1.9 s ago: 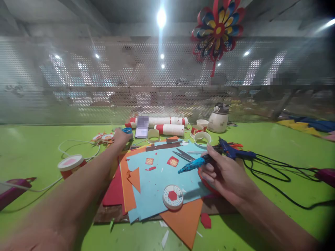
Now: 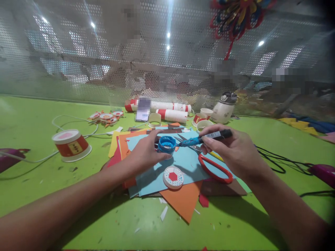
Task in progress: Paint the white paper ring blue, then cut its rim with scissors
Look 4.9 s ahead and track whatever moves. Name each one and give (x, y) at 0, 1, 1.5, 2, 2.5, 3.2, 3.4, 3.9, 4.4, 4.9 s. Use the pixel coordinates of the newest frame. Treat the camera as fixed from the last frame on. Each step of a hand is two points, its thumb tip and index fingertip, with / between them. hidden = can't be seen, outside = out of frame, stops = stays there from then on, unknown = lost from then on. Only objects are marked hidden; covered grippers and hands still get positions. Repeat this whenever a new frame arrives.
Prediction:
black marker coated in blue paint: (203, 139) (206, 142) (204, 148) (201, 152) (196, 155) (188, 159) stops
left hand: (171, 157)/(165, 132) (170, 158)/(164, 134) (154, 149)/(155, 135) (173, 188)/(167, 165) (175, 189)/(169, 160) (174, 192)/(170, 156) stops
right hand: (201, 139)/(201, 137) (208, 130)/(220, 144) (203, 136)/(211, 146) (200, 141)/(204, 152) (192, 145)/(195, 154) (183, 155)/(188, 162) (184, 156)/(189, 162) (182, 156)/(187, 162) (186, 153)/(191, 163) (184, 155)/(190, 164)

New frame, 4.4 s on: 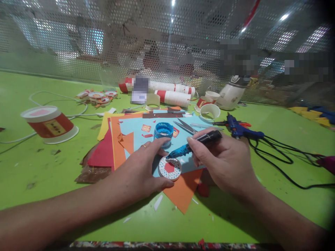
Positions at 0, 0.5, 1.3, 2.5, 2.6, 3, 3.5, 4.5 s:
right hand: (188, 138)/(193, 150) (186, 141)/(192, 151) (185, 143)/(190, 152) (186, 142)/(192, 152) (187, 141)/(192, 153) (184, 145)/(189, 152) (189, 141)/(195, 152) (185, 148)/(189, 155)

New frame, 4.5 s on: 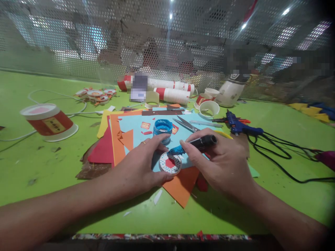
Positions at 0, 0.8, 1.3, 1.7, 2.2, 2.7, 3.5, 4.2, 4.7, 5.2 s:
black marker coated in blue paint: (191, 146) (196, 145) (190, 145) (189, 146) (195, 142) (191, 145) (198, 142) (192, 144) (190, 147) (195, 144)
right hand: (183, 143)/(188, 150) (189, 139)/(195, 151) (183, 140)/(188, 149) (182, 142)/(187, 150) (188, 136)/(196, 153) (184, 139)/(191, 151) (190, 135)/(199, 151) (184, 139)/(191, 150) (181, 143)/(188, 149) (187, 138)/(194, 149)

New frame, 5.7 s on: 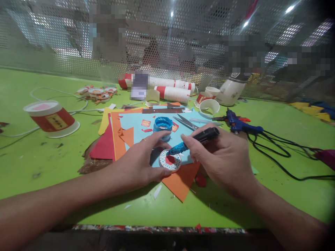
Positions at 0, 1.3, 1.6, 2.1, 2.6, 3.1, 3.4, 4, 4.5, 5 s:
black marker coated in blue paint: (192, 142) (199, 136) (193, 140) (191, 142) (189, 142) (220, 130) (220, 125) (218, 123) (218, 117) (202, 109)
right hand: (184, 137)/(191, 149) (189, 130)/(198, 144) (184, 134)/(194, 146) (182, 136)/(191, 146) (178, 140)/(189, 149) (212, 114)/(221, 135) (215, 109)/(223, 129) (213, 111)/(216, 126) (219, 102)/(223, 123) (202, 99)/(207, 116)

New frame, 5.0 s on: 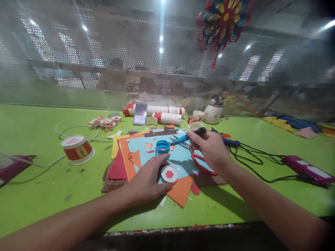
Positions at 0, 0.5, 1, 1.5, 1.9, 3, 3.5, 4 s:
black marker coated in blue paint: (187, 137) (169, 139) (169, 141) (169, 141) (168, 143) (167, 143) (170, 144) (170, 144)
left hand: (171, 185)/(169, 156) (171, 185)/(171, 163) stops
right hand: (187, 130)/(192, 140) (164, 136)/(169, 139) (171, 132)/(171, 135) (175, 136)/(171, 135) (171, 136)/(170, 137) (169, 136)/(169, 136) (180, 125)/(180, 134) (202, 113)/(201, 123)

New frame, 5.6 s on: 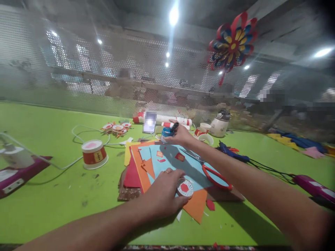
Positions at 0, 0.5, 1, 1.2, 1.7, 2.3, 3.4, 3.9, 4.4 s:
small blue paint jar: (167, 135) (136, 129) stops
black marker coated in blue paint: (173, 130) (137, 124) stops
white paper ring with red center: (185, 188) (186, 191) (186, 190) (186, 188) (184, 184) (181, 182) (180, 182) (180, 182) (181, 178)
left hand: (188, 197)/(185, 180) (186, 202)/(187, 187) (186, 202)/(187, 185) (190, 197)/(186, 179) (191, 193)/(186, 171) (183, 191)/(183, 168) (184, 193)/(183, 170) (185, 192)/(183, 167) (181, 186)/(185, 161)
right hand: (165, 129)/(165, 125) (134, 126)/(137, 123) unknown

